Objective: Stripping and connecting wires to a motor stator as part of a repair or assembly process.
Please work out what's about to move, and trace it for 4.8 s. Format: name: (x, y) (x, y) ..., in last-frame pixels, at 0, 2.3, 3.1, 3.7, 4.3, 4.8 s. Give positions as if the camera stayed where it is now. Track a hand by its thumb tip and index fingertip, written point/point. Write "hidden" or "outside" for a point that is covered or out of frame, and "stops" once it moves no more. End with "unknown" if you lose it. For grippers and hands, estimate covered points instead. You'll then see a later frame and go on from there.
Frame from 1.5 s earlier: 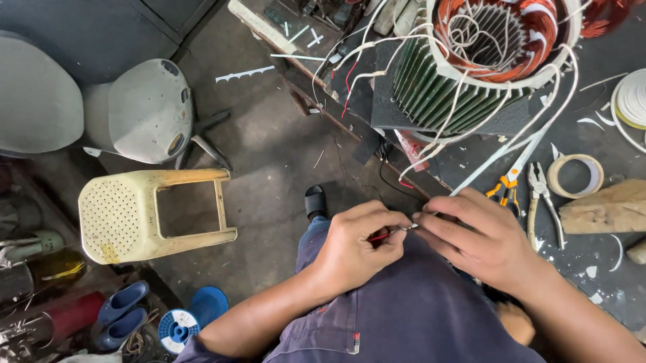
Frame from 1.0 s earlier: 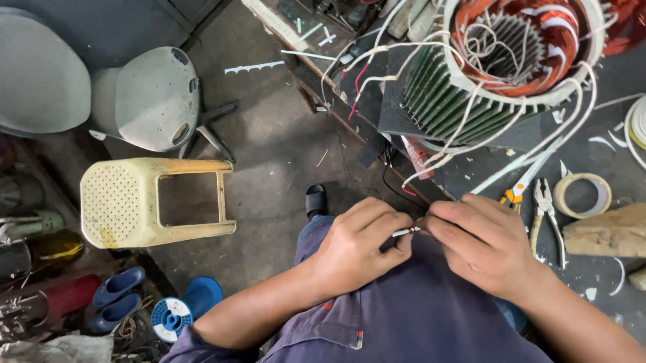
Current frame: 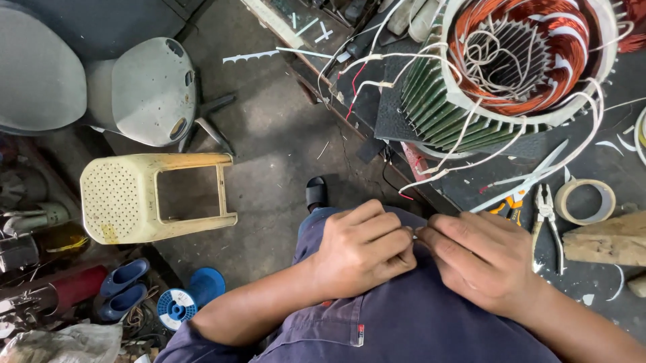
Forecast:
orange-handled scissors: (520, 196) (520, 196) (525, 194) (424, 117) (301, 25) (309, 19)
thin length of copper wire: hidden hidden hidden hidden outside (186, 28)
left hand: (403, 227)/(393, 250) outside outside outside outside (124, 40)/(128, 50)
right hand: (427, 235)/(424, 235) (572, 272)/(556, 274) (489, 227)/(513, 226) (458, 249)/(454, 236) (323, 80)/(316, 68) (324, 62)/(321, 57)

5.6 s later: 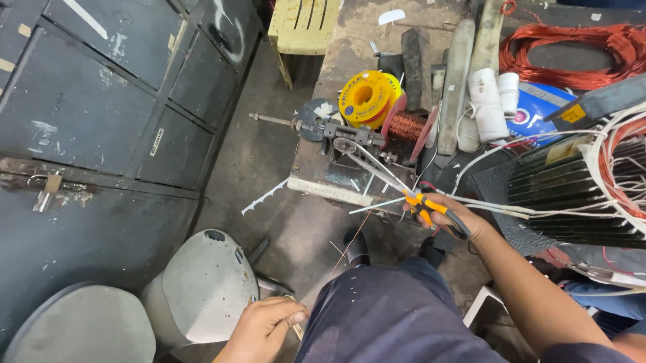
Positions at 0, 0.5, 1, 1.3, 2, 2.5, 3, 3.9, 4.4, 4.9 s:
orange-handled scissors: (412, 196) (556, 285) outside outside stops
thin length of copper wire: (348, 247) (429, 290) (530, 343) outside outside outside (473, 262) (502, 275) (496, 279) (496, 283)
right hand: (429, 212)/(407, 211) outside/(604, 305) outside outside outside outside outside outside outside outside

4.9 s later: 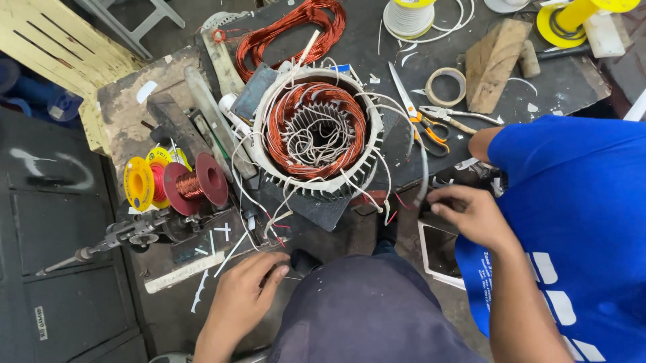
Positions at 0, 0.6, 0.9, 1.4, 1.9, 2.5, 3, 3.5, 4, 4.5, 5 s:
thin length of copper wire: (294, 278) (290, 279) (288, 279) (284, 279) (295, 277) (329, 272) (361, 267) (322, 269) (298, 270) (299, 268) (318, 250)
white sleeved lead wire with red tip: (424, 166) (421, 130) (442, 51) (440, 83) (437, 104) (435, 95) stops
left hand: (283, 269)/(287, 262) (278, 279)/(283, 270) (273, 279)/(277, 271) (272, 280)/(278, 270) (280, 281)/(285, 272) (277, 281)/(282, 273) (297, 290)/(304, 268) (277, 264)/(306, 263) (234, 267)/(263, 267) (218, 265)/(249, 266) (195, 262)/(222, 267)
right hand: (434, 205)/(431, 196) (418, 146)/(419, 137) (440, 62)/(443, 53) (435, 94)/(433, 91) (429, 113)/(430, 106) (434, 103)/(437, 93) (423, 244)/(410, 246) (358, 275)/(345, 272) (351, 273)/(340, 271) (369, 269)/(357, 265) (427, 236)/(413, 234)

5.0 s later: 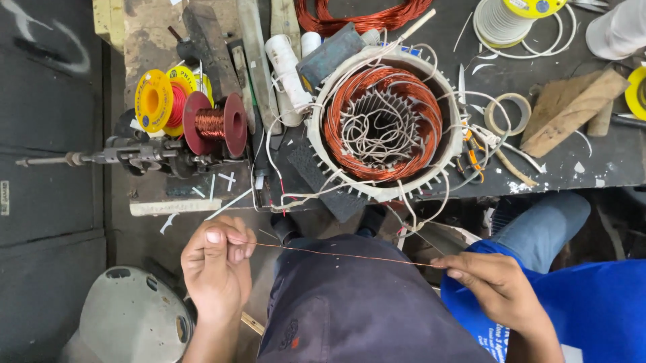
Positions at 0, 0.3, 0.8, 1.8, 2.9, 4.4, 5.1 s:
thin length of copper wire: (343, 255) (361, 259) (333, 268) hidden hidden hidden hidden
white sleeved lead wire with red tip: hidden hidden (283, 197) (305, 205) (322, 233) (297, 189) (306, 180)
left hand: (216, 232)/(242, 245) (220, 233)/(244, 245) (300, 282)/(307, 260) (264, 187)/(246, 189) (312, 234)/(280, 217) (279, 206)/(251, 208) (291, 190)/(262, 193)
right hand: (451, 273)/(435, 265) (476, 278)/(459, 268) (369, 274)/(355, 272) (457, 208)/(459, 201) (392, 213)/(399, 176) (392, 212)/(419, 167) (443, 188)/(420, 159)

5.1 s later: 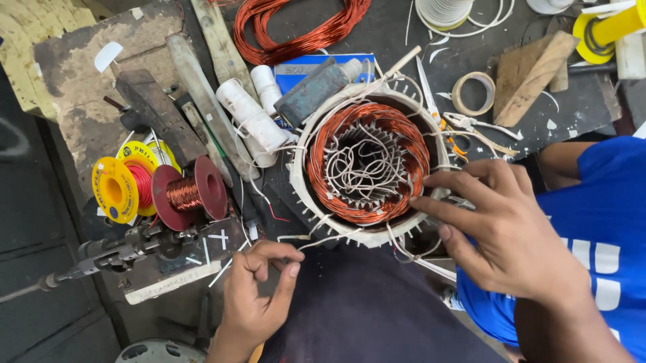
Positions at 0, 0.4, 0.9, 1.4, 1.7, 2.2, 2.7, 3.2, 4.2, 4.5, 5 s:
white sleeved lead wire with red tip: (303, 247) (351, 233) (372, 203) hidden hidden hidden hidden hidden hidden hidden hidden
white sleeved lead wire with red tip: hidden (437, 261) (437, 261) (437, 261) (428, 248) (497, 289) (491, 259) (482, 261) (445, 259) stops
left hand: (291, 265)/(263, 280) (344, 238)/(335, 228) (364, 204)/(352, 195) (410, 185)/(421, 169) (405, 185)/(421, 175) (410, 184)/(423, 177) (400, 175)/(416, 168) (401, 176)/(413, 173) (399, 181)/(421, 174) (396, 181)/(418, 174) (397, 142)/(399, 144)
right hand: (444, 226)/(412, 199) (470, 220)/(428, 183) (469, 215)/(432, 185) (482, 213)/(447, 188) (417, 254)/(420, 247) (506, 289)/(472, 260) (495, 240)/(476, 207) (493, 237)/(472, 203) (513, 215)/(501, 200) (463, 175)/(446, 153) (446, 174)/(434, 150)

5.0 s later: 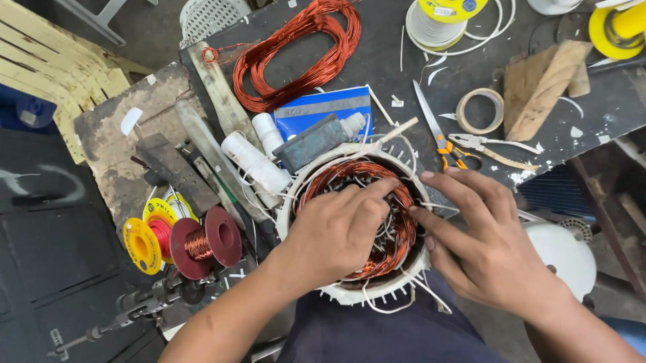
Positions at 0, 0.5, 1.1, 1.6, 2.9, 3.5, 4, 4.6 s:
white lead wire with long sleeve: (525, 214) (496, 175) (464, 133) (521, 267) outside outside outside outside
left hand: (372, 210)/(374, 212) (356, 190)/(361, 208) (353, 187)/(366, 164) outside/(474, 354) outside outside outside outside
right hand: (430, 234)/(414, 211) (448, 234)/(428, 205) (455, 142)/(453, 139) (482, 250)/(432, 238) (613, 317)/(599, 292) outside/(442, 354) (452, 360)/(441, 352) outside/(435, 361)

